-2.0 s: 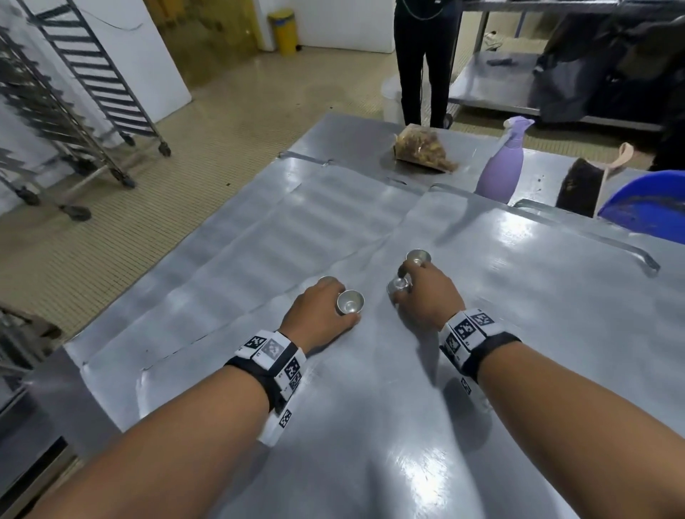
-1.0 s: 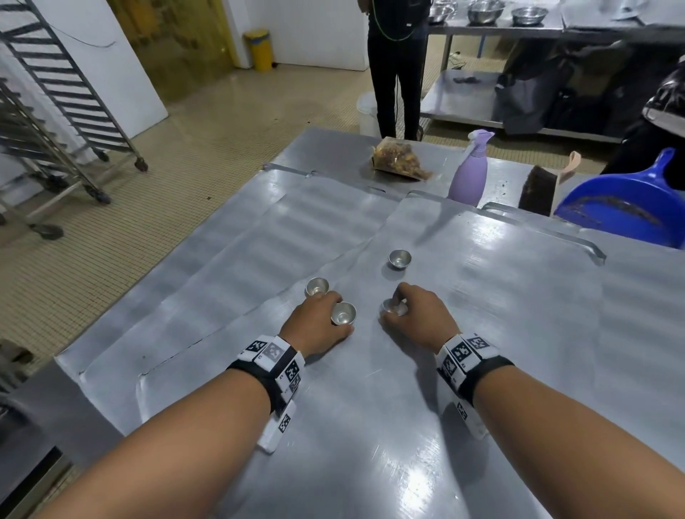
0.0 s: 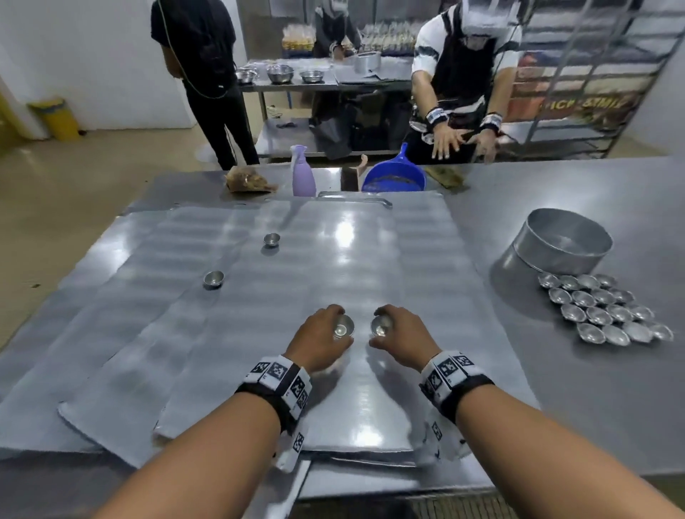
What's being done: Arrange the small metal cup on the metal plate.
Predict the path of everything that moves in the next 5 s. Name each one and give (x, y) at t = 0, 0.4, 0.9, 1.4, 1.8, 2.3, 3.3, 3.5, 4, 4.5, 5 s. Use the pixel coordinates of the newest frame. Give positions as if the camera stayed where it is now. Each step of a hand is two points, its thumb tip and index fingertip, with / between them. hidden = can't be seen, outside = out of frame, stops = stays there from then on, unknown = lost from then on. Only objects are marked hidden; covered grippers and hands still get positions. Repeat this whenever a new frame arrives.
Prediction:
small metal cup: (341, 326) (452, 345) (601, 366) (642, 376) (661, 368) (672, 355) (660, 351) stops
small metal cup: (381, 325) (495, 352) (651, 375) outside outside (684, 356) (682, 349) outside stops
left hand: (352, 336)/(343, 311) (463, 359)/(455, 332) (622, 384)/(604, 352) (661, 392)/(647, 364) (678, 379)/(666, 351) outside/(662, 348) (679, 358)/(650, 342) (666, 353)/(643, 341) (506, 333)/(486, 332) (270, 332)/(257, 334) (218, 289)/(207, 286)
right hand: (369, 342)/(376, 315) (483, 365)/(488, 336) (643, 390)/(643, 360) outside/(684, 377) outside outside/(683, 349) outside/(683, 339) outside (506, 315)/(497, 304) (312, 302)/(313, 293) (272, 252)/(275, 247)

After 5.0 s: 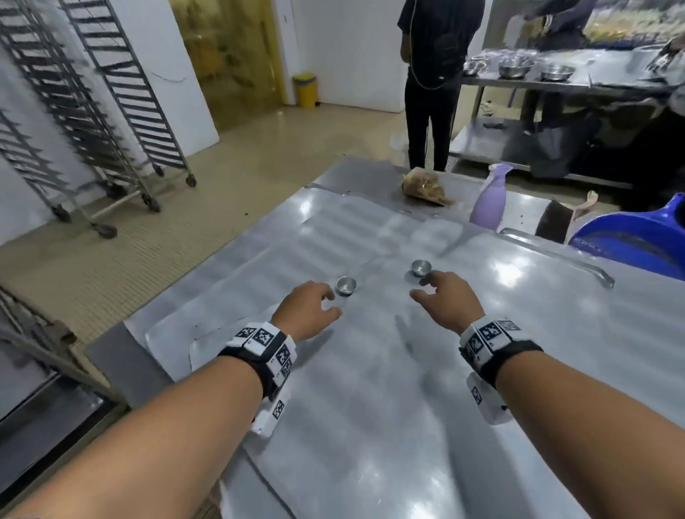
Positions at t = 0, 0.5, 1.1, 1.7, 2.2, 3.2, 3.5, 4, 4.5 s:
small metal cup: (346, 286) (350, 282) (339, 289) (340, 316) (360, 341) outside outside outside outside
small metal cup: (421, 268) (422, 266) (419, 277) (407, 314) (411, 342) outside outside outside outside
left hand: (339, 309)/(332, 299) (356, 289)/(348, 280) (338, 294)/(342, 280) (343, 318)/(344, 304) (370, 356)/(363, 330) outside outside outside outside
right hand: (413, 292)/(419, 286) (415, 272)/(425, 258) (415, 279)/(421, 264) (404, 316)/(407, 302) (403, 351)/(410, 326) outside outside outside outside

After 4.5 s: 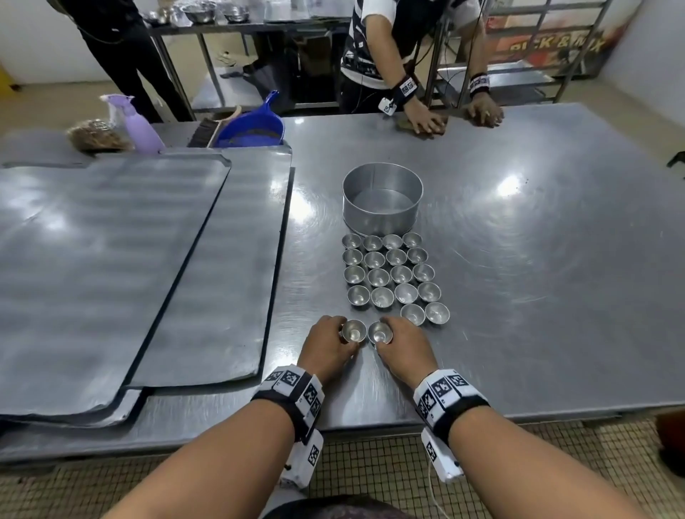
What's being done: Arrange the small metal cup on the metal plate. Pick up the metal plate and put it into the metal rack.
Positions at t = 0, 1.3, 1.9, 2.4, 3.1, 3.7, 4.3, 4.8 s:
small metal cup: (354, 332) (362, 318) stops
small metal cup: (380, 333) (383, 315) (387, 319) stops
large rectangular metal plate: (86, 262) (86, 262) (86, 262) (86, 262) (83, 269) (117, 257) (180, 229) (188, 230)
left hand: (363, 340)/(350, 332) (350, 324)/(339, 304) (122, 322)/(112, 313) outside outside (30, 271)/(15, 268) (109, 244)/(97, 247) (116, 252)/(105, 253)
right hand: (380, 341)/(380, 319) (370, 313)/(375, 302) (178, 312)/(195, 295) (128, 298)/(169, 284) (138, 284)/(181, 276) (169, 267)/(199, 268) (242, 244)/(265, 245) (248, 248)/(274, 255)

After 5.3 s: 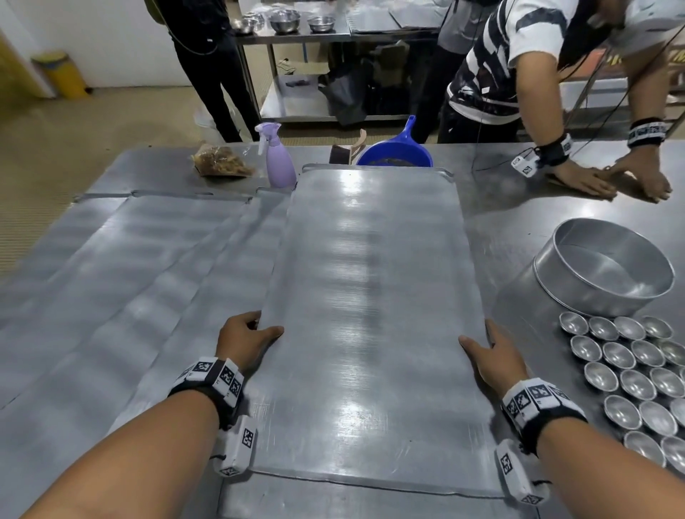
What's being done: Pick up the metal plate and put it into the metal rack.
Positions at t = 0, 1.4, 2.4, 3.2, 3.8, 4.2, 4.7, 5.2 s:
large rectangular metal plate: (372, 294) (368, 319) (392, 383) (371, 353) (379, 369) (414, 424) (420, 438) (415, 429)
left hand: (281, 332)/(272, 319) outside/(330, 475) outside/(304, 512) (277, 495)/(232, 469) outside outside outside outside
right hand: (461, 338)/(485, 321) outside/(420, 477) outside (486, 494)/(522, 466) outside outside outside outside

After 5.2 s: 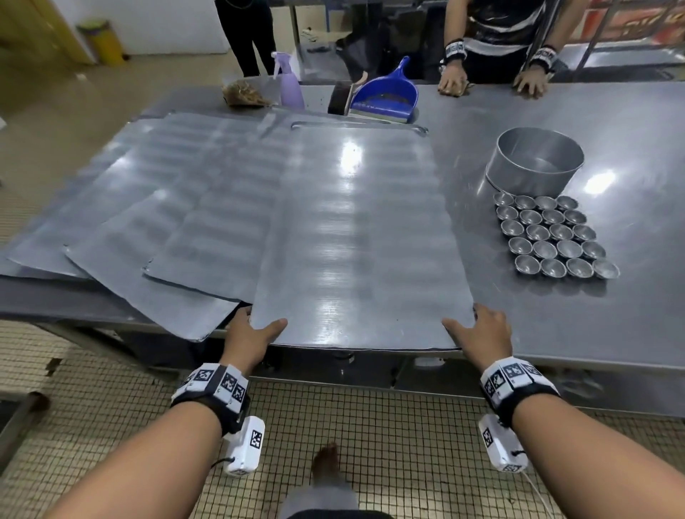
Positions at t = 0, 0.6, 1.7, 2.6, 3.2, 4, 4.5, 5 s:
large rectangular metal plate: (361, 220) (378, 269) (387, 297) (388, 302) (402, 336) (215, 215) outside outside
left hand: (285, 321)/(263, 310) (289, 383)/(261, 363) (287, 364)/(271, 353) (277, 348)/(276, 347) (286, 392)/(278, 398) (93, 325)/(79, 331) outside outside
right hand: (445, 319)/(475, 308) (467, 387)/(494, 365) (488, 383)/(502, 375) (500, 367)/(506, 387) (528, 396)/(537, 414) (377, 249)/(401, 250) (64, 164)/(101, 160) outside

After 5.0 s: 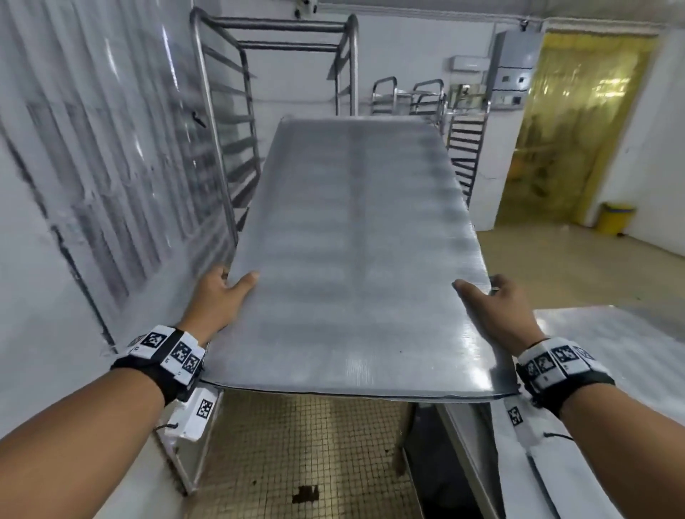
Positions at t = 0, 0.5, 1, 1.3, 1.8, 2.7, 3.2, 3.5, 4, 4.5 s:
large rectangular metal plate: (359, 235) (312, 240) (285, 247) (277, 259) (274, 256) (289, 230) (293, 216) (291, 206) (290, 203) (291, 200)
left hand: (259, 271)/(242, 272) (221, 273)/(206, 281) (204, 274)/(190, 277) (199, 285)/(183, 287) (206, 280)/(190, 286) (238, 249)/(219, 256) (245, 238)/(234, 240) (246, 224)/(238, 228) (247, 211)/(240, 219) (256, 212)/(248, 206)
right hand: (459, 281)/(481, 285) (399, 264)/(413, 271) (356, 267)/(373, 281) (348, 278)/(368, 290) (343, 273)/(362, 286) (339, 249)/(351, 256) (338, 233)/(349, 240) (335, 222)/(345, 229) (332, 212)/(341, 219) (323, 202)/(331, 203)

